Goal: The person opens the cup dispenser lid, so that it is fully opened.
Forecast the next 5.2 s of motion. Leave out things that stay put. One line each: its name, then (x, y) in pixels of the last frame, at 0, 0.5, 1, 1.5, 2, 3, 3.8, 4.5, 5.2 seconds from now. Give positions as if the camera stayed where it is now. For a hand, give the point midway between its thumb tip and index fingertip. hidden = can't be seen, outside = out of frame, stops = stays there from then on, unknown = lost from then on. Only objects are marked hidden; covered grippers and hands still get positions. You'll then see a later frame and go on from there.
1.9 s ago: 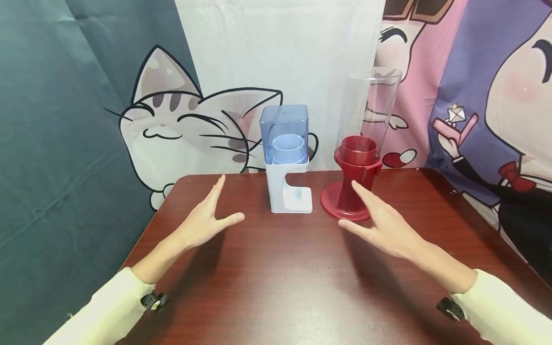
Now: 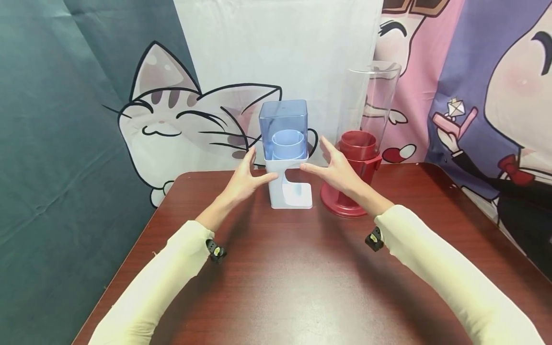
white cup dispenser base: (285, 178) (285, 178) (286, 179) (286, 179) (288, 186) (297, 215) (299, 223) stops
translucent blue square lid: (284, 128) (284, 128) (284, 128) (283, 130) (285, 134) (296, 160) (297, 170) stops
left hand: (264, 159) (271, 153) (277, 155) (275, 156) (277, 162) (281, 192) (282, 201) (275, 191) (287, 193)
right hand: (311, 150) (302, 149) (298, 150) (299, 148) (303, 155) (316, 187) (320, 197) (321, 174) (312, 140)

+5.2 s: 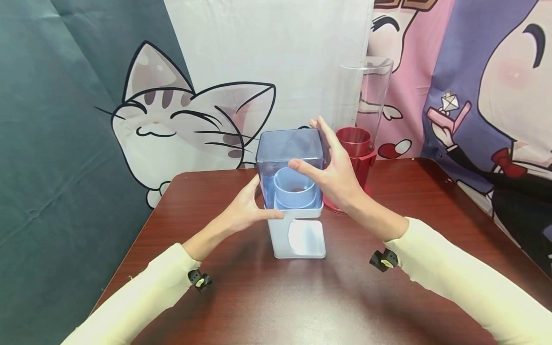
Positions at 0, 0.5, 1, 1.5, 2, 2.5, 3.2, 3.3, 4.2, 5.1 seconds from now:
right hand: (305, 138) (295, 139) stops

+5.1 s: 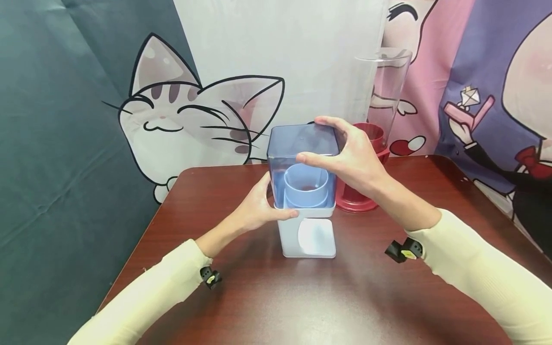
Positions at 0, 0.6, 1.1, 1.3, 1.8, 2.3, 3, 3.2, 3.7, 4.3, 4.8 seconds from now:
white cup dispenser base: (305, 219) (304, 221) (305, 220) (305, 220) (303, 219) (293, 214) (264, 202) (254, 200) (231, 197) (220, 206) (219, 214)
translucent blue square lid: (303, 166) (302, 166) (305, 163) (305, 161) (310, 151) (317, 141) (320, 132) (316, 133) (293, 150) (274, 160) (265, 167)
left hand: (294, 193) (294, 193) (294, 193) (293, 194) (290, 193) (280, 189) (250, 178) (238, 176) (213, 173) (200, 183) (200, 192)
right hand: (308, 138) (308, 140) (310, 132) (309, 128) (315, 120) (323, 111) (330, 102) (325, 104) (298, 124) (276, 138) (265, 148)

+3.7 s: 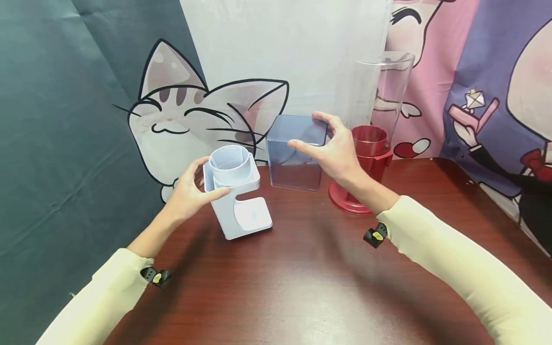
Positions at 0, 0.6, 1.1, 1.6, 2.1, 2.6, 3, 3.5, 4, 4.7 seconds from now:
white cup dispenser base: (235, 197) (224, 206) (223, 213) (224, 219) stops
translucent blue square lid: (296, 151) (273, 162) (262, 168) (246, 172) (242, 179) (243, 183) (241, 183) (250, 187) stops
left hand: (218, 174) (205, 184) (205, 192) (206, 198) (207, 199) (208, 202) (208, 203) (204, 199) (203, 197) (193, 186)
right hand: (302, 126) (280, 140) (270, 149) (253, 158) (247, 167) (247, 174) (246, 173) (250, 174) (251, 176) (261, 180)

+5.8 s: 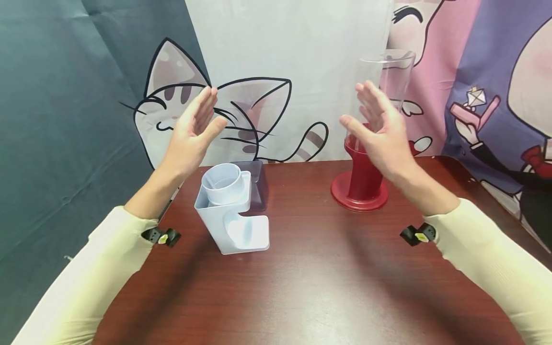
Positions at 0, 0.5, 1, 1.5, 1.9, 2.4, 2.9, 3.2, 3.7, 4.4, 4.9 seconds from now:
left hand: (216, 102) (259, 83) (300, 93) (336, 118) (346, 127) (353, 140) (354, 147) (351, 147) (352, 141) (354, 142) (349, 146)
right hand: (353, 98) (402, 85) (409, 100) (396, 114) (390, 120) (384, 136) (375, 147) (376, 148) stops

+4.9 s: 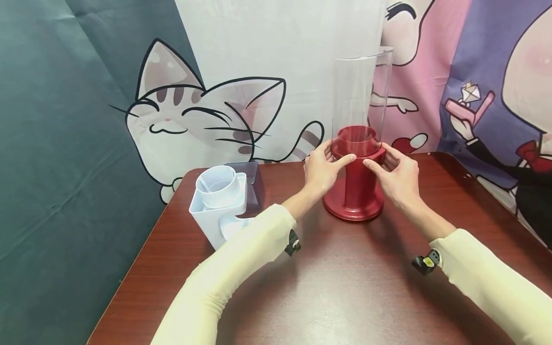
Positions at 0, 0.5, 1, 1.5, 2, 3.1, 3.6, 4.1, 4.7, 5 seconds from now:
red cup dispenser base: (356, 173) (349, 183) (338, 195) (330, 208) (328, 212) stops
tall clear cylindrical lid: (361, 99) (361, 99) (361, 99) (361, 99) (361, 99) (361, 99) (361, 99) (332, 136) stops
left hand: (345, 145) (336, 156) (321, 169) (311, 181) (307, 186) (314, 134) (317, 95) (322, 88) stops
right hand: (374, 150) (367, 160) (355, 173) (350, 187) (348, 192) (336, 182) (332, 181) stops

